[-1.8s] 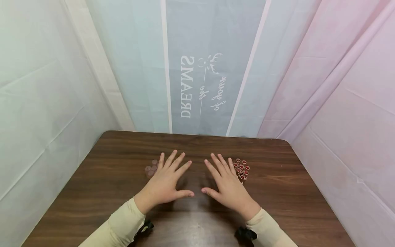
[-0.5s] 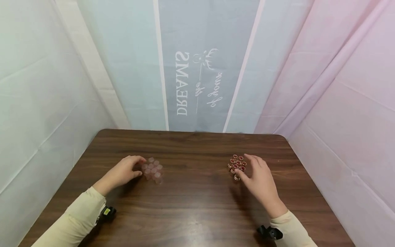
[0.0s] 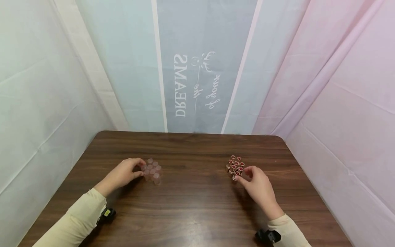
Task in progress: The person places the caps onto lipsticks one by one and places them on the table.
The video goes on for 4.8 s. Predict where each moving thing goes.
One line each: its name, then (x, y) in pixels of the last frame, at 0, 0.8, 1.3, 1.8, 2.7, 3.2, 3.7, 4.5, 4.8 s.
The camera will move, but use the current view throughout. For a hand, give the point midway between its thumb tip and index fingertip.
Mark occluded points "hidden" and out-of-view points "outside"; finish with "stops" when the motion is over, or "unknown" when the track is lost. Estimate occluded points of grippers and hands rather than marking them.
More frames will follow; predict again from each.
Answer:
gold lipstick tube with red tip: (236, 176) (237, 176) (236, 177) (241, 178) (225, 155) (201, 162) (195, 168) (191, 171) (190, 170)
clear plastic lipstick cap: (143, 169) (138, 166) (138, 166) (136, 165) (142, 166) (151, 164) (165, 161) (188, 159) (188, 161)
left hand: (145, 171) (140, 169) (140, 169) (138, 168) (144, 169) (154, 168) (169, 164) (192, 163) (192, 165)
right hand: (244, 175) (239, 185) (239, 185) (246, 186) (226, 163) (204, 169) (198, 174) (193, 175) (192, 174)

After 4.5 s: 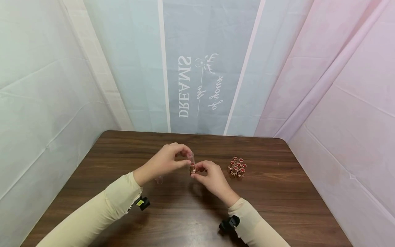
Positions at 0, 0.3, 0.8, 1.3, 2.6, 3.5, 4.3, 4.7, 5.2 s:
gold lipstick tube with red tip: (193, 169) (192, 169) (192, 168) (192, 169) (184, 151) (179, 153) stops
clear plastic lipstick cap: (190, 158) (190, 160) (191, 163) (191, 164) (185, 146) (179, 148) stops
left hand: (194, 161) (193, 164) (194, 165) (193, 167) (164, 166) (159, 171) (155, 173) (148, 173) (151, 173)
right hand: (195, 175) (194, 173) (194, 173) (193, 174) (186, 156) (182, 156) (184, 154) (201, 155) (217, 166)

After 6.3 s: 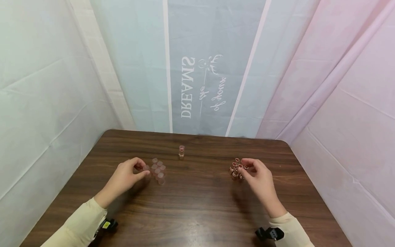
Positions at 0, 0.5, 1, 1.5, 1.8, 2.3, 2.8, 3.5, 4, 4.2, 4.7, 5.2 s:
gold lipstick tube with red tip: (243, 174) (243, 174) (243, 175) (243, 175) (252, 166) (224, 150) (194, 162) (188, 167) (188, 167) (188, 166) (187, 165) (189, 161)
clear plastic lipstick cap: (146, 170) (151, 169) (155, 173) (154, 173) (152, 172) (158, 173) (166, 167) (185, 154) (188, 158) (188, 158) (188, 158) (190, 154)
left hand: (148, 172) (154, 172) (158, 177) (157, 177) (155, 177) (162, 177) (170, 170) (188, 156) (190, 160) (190, 160) (190, 162) (186, 163)
right hand: (244, 167) (250, 176) (247, 182) (249, 182) (254, 173) (224, 159) (196, 169) (190, 174) (190, 171) (189, 171) (189, 170) (191, 166)

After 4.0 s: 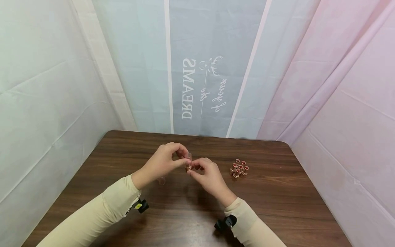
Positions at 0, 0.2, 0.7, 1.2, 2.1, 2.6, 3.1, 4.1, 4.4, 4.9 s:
gold lipstick tube with red tip: (189, 167) (188, 166) (188, 165) (190, 162) (192, 152) stops
clear plastic lipstick cap: (188, 158) (188, 158) (188, 158) (191, 155) (192, 147) stops
left hand: (190, 160) (190, 160) (190, 162) (186, 163) (166, 166) (160, 163) (157, 161) (156, 161) (155, 162) (155, 169)
right hand: (190, 171) (190, 171) (190, 170) (192, 166) (193, 156) (194, 158) (194, 158) (225, 157) (231, 155) (249, 151)

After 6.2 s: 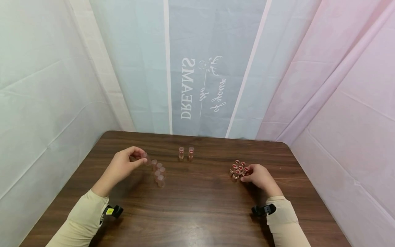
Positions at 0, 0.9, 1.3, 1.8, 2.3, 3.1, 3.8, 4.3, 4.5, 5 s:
gold lipstick tube with red tip: (244, 172) (244, 154) (212, 161) (200, 171) (200, 172) (201, 173) (199, 167) (202, 152) (201, 151) (201, 154)
clear plastic lipstick cap: (144, 156) (147, 157) (152, 160) (174, 162) (197, 158) (201, 166) (200, 161) (203, 147) (203, 146) (201, 149)
left hand: (146, 159) (150, 160) (156, 164) (177, 166) (200, 161) (204, 169) (196, 166) (176, 168) (171, 170) (165, 173)
right hand: (247, 178) (244, 157) (214, 168) (202, 179) (201, 179) (202, 179) (201, 173) (202, 157) (203, 155) (203, 160)

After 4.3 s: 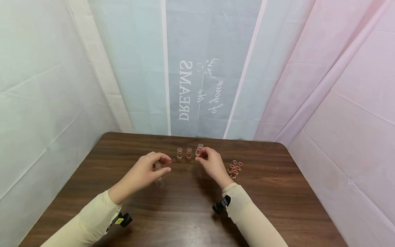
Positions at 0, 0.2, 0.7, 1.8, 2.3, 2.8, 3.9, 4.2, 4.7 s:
left hand: (173, 168) (169, 170) (163, 173) (162, 174) (159, 176) (156, 176) (156, 173) (157, 167) (163, 167)
right hand: (200, 158) (200, 156) (200, 160) (206, 152) (219, 167) (229, 172) (241, 172) (240, 176) (238, 180)

